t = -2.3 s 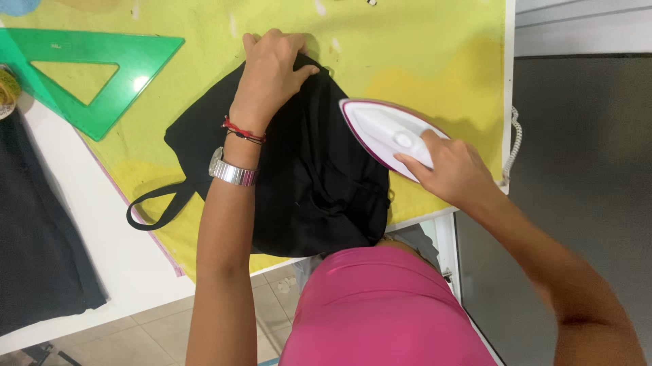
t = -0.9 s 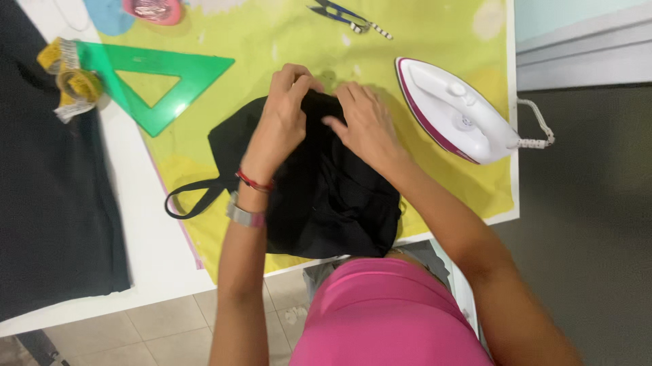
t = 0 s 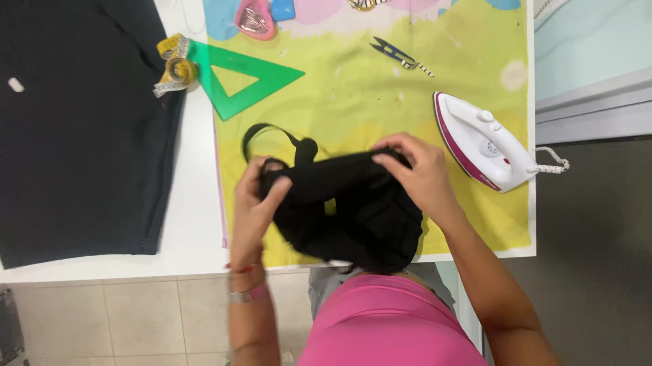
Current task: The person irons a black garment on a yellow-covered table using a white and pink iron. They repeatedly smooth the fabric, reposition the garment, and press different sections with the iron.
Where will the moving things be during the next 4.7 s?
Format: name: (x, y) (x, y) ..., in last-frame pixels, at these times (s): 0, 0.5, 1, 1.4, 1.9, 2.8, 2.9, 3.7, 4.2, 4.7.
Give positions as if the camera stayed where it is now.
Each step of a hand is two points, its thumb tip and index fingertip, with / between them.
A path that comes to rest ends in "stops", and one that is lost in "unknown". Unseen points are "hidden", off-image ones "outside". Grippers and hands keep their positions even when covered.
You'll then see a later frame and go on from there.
black garment with straps: (344, 208) (268, 232) (329, 177) (329, 170) (329, 172) (333, 172) (334, 173) (339, 173) (342, 173) (340, 168)
left hand: (281, 177)/(276, 168) (274, 137)/(263, 128) (388, 128)/(403, 122) (392, 196)/(404, 178) (388, 203)/(410, 188) (400, 139)/(410, 138) (393, 133)/(408, 116) (408, 130)/(406, 117) (413, 127)/(410, 129) (412, 160)/(422, 156)
right hand: (372, 158)/(375, 148) (347, 231)/(356, 233) (402, 195)/(411, 194) (421, 194)/(423, 195) (427, 196)/(428, 197) (423, 195)/(416, 184) (426, 194)/(416, 181) (426, 205)/(417, 184) (428, 207)/(414, 184) (423, 199)/(416, 187)

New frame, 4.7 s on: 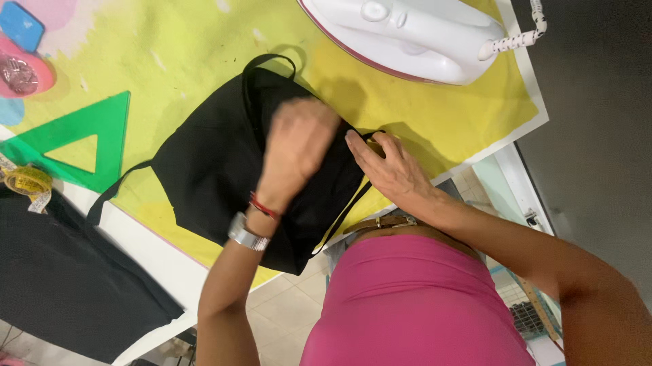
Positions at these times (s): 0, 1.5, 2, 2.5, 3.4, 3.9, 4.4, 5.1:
white and pink iron: (400, 35) (407, 29) (445, 68) (418, 79) (417, 88) (425, 83) (385, 102) (382, 101)
left hand: (323, 123)/(334, 109) (319, 155)/(352, 140) (319, 151)/(349, 140) (332, 152)/(352, 142) (326, 151)/(353, 143) (328, 166)/(353, 140) (336, 167)/(354, 144) (308, 72)/(273, 83)
right hand: (369, 150)/(353, 141) (403, 46)/(433, 4) (434, 120)/(455, 71) (408, 128)/(426, 91) (405, 131)/(420, 92) (412, 121)/(448, 85) (369, 130)/(400, 109) (367, 133)/(405, 110)

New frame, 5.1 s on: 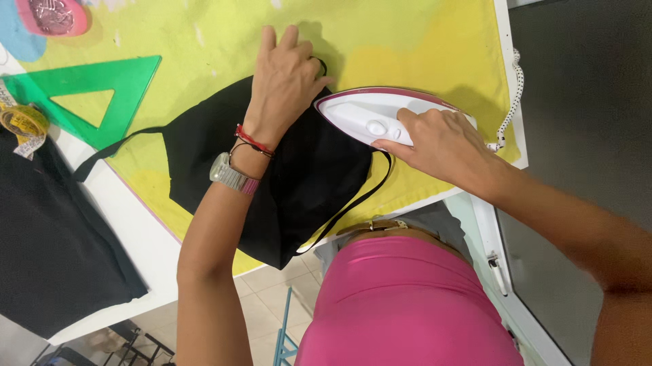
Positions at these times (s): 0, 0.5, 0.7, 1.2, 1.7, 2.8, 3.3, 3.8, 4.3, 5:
white and pink iron: (395, 120) (396, 119) (396, 119) (402, 123) (405, 118) (409, 124) (384, 106) (380, 106) (374, 108) (382, 111)
black garment with straps: (269, 166) (269, 164) (269, 165) (269, 164) (267, 163) (266, 163) (266, 164) (260, 153) stops
left hand: (335, 80)/(302, 81) (317, 81)/(308, 82) (314, 80)/(306, 77) (318, 79)/(304, 72) (318, 81)/(303, 73) (307, 70)/(304, 67) (289, 70)/(301, 68) (294, 131)/(308, 106) (296, 149)/(275, 128) (326, 145)/(308, 111)
right hand: (379, 144)/(415, 132) (379, 148)/(416, 136) (380, 148)/(414, 135) (387, 151)/(420, 135) (393, 146)/(429, 130) (395, 155)/(425, 133) (372, 129)/(407, 112) (375, 127)/(406, 112) (357, 131)/(367, 103) (384, 113)/(407, 94)

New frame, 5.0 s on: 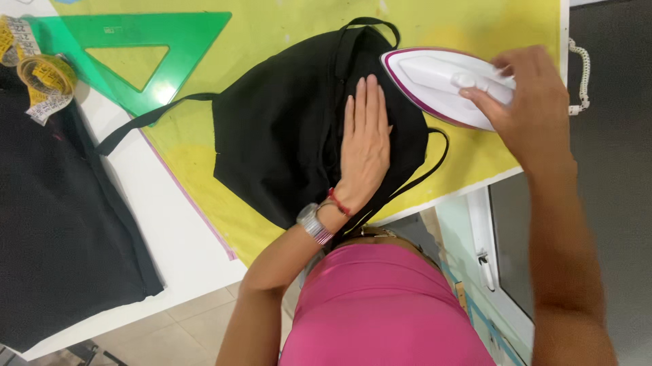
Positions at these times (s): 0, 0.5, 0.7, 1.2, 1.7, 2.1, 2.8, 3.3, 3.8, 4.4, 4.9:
white and pink iron: (461, 89) (448, 98) (448, 97) (449, 99) (453, 104) (453, 102) (458, 106) (455, 102) (452, 101) (477, 117) (499, 11)
left hand: (386, 126)/(377, 88) (397, 124)/(380, 85) (397, 123)/(380, 84) (397, 124)/(380, 86) (397, 124)/(380, 85) (397, 124)/(381, 85) (397, 124)/(382, 85) (397, 124)/(382, 85) (398, 124)/(382, 85) (397, 124)/(381, 84) (372, 99)/(370, 80)
right hand: (463, 92)/(493, 72) (444, 102)/(470, 94) (444, 103)/(471, 97) (447, 104)/(473, 98) (450, 111)/(476, 104) (451, 112)/(478, 105) (452, 113)/(479, 107) (449, 106)/(477, 103) (449, 105)/(476, 102) (473, 128)/(500, 113) (485, 3)/(534, 18)

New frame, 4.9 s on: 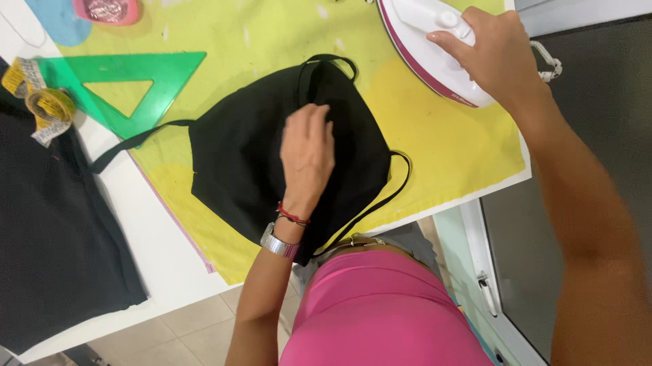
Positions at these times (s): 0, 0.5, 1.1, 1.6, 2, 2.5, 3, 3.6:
black garment with straps: (288, 157) (290, 159) (290, 158) (288, 173) (285, 205) (240, 240) (280, 153) (278, 154)
left hand: (328, 123)/(325, 106) (309, 115)/(308, 104) (306, 112)/(292, 81) (255, 119)/(255, 100) (207, 181)/(205, 180) (240, 169)/(232, 159) (353, 110)/(371, 100) (355, 143)/(367, 129)
right hand: (432, 36)/(477, 48) (350, 65)/(310, 50) (344, 90)/(351, 71) (339, 100)/(344, 96) (306, 175)/(311, 166) (308, 230)/(319, 224) (367, 151)/(374, 149) (377, 150)/(382, 149)

